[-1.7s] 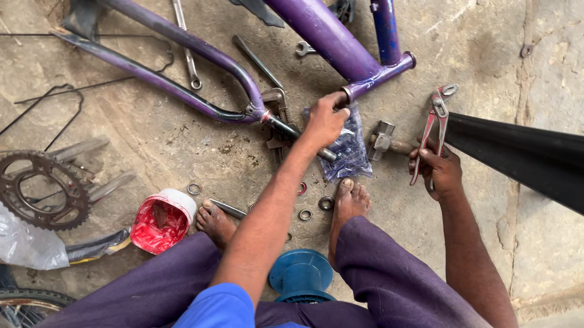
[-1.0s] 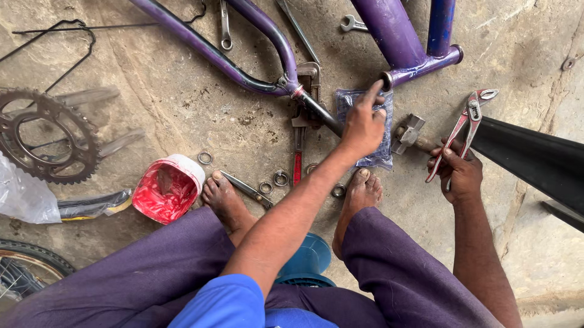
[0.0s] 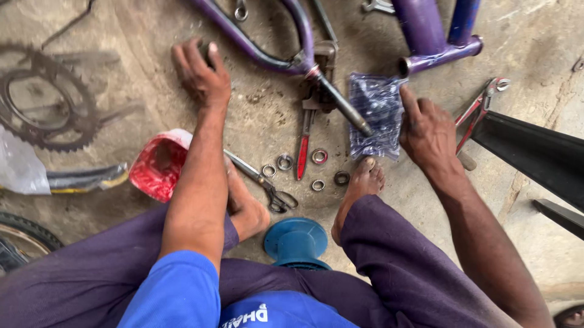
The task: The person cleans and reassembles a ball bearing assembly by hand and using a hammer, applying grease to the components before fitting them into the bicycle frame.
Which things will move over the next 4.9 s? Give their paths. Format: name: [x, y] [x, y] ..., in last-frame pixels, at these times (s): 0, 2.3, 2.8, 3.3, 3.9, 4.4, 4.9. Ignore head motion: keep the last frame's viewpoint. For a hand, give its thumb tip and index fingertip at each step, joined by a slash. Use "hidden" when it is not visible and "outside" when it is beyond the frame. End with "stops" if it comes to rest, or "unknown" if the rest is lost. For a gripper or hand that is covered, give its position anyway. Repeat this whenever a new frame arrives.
right hand: [406, 113]/[402, 86] [392, 97]/[406, 61] [417, 89]/[424, 61] [428, 132]/[438, 120] [420, 152]/[435, 134] [419, 152]/[438, 134] [422, 157]/[440, 138]

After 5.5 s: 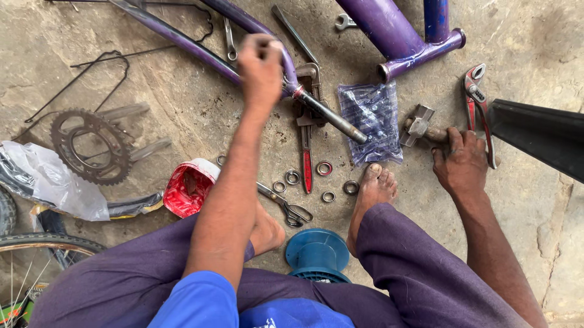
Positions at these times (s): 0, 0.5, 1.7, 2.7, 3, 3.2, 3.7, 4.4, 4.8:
wooden-handled hammer: [434, 133] [433, 132] [527, 113] [556, 57] outside [543, 70] [529, 73] [575, 116] [539, 88]
steel punch rod: [295, 35] [305, 43] [449, 21] [441, 40] [439, 40] [429, 49] [426, 53] [416, 59] [416, 53]
left hand: [277, 41]/[278, 39] [304, 34]/[303, 35] [454, 25]/[466, 26] [449, 52]/[462, 42] [446, 54]/[457, 46] [442, 61]/[453, 54] [434, 67]/[445, 58] [426, 73]/[437, 68] [428, 63]/[437, 59]
right hand: [435, 151]/[450, 128] [434, 150]/[449, 127] [495, 133]/[513, 114] [530, 57]/[541, 49] [579, 39]/[581, 32] [529, 73]/[534, 69] [525, 81]/[542, 61] [575, 74]/[569, 81] [512, 97]/[522, 77]

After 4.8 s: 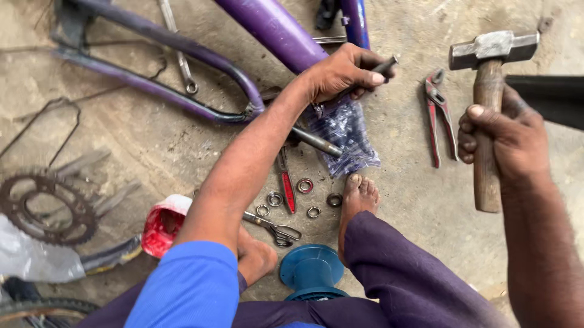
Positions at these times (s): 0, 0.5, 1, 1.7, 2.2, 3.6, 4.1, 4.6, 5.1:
wooden-handled hammer: [488, 100] [561, 178] [528, 170] [519, 172] [463, 110] hidden hidden [483, 298] [364, 296]
steel punch rod: [367, 78] [364, 86] [359, 94] [350, 100] [327, 89] outside outside outside outside
steel bearing cup: hidden hidden hidden hidden hidden [227, 313] outside outside outside
left hand: [381, 85]/[390, 78] [378, 96]/[386, 89] [373, 103]/[382, 98] [359, 113]/[370, 107] [350, 90]/[357, 87] outside outside outside outside
right hand: [465, 112]/[473, 87] [506, 120]/[517, 92] [543, 105]/[530, 121] [495, 113]/[507, 88] [441, 125]/[451, 103] [494, 188]/[505, 180] [518, 223]/[517, 210] [484, 290]/[468, 286] unknown

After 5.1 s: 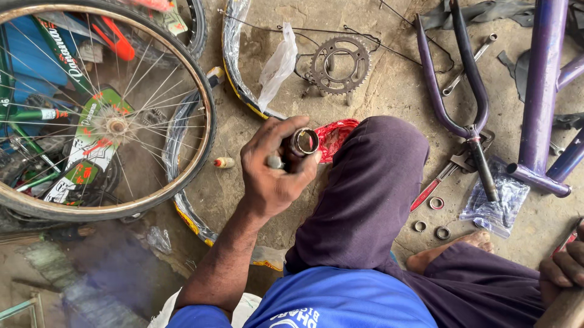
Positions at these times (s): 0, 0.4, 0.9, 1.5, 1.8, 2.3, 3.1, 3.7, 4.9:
wooden-handled hammer: [525, 262] [479, 204] [395, 161] [395, 179] stops
steel punch rod: [276, 162] [270, 146] [282, 171] [291, 188] [360, 178] [359, 181] [333, 166] [346, 166] [364, 174]
steel bearing cup: [305, 141] [282, 133] [324, 156] [356, 173] [370, 181] [368, 190] [356, 167] [366, 174] hidden
white tub of red grease: [335, 139] [335, 139] [335, 139] [251, 194] [259, 207] stops
left hand: [311, 157]/[305, 120] [291, 140]/[281, 119] [272, 212]/[266, 208] [302, 188]/[300, 186] [366, 185]/[364, 181] [363, 186]/[364, 182] [331, 157]/[326, 157] [350, 166]/[346, 162] [369, 176]/[368, 169]

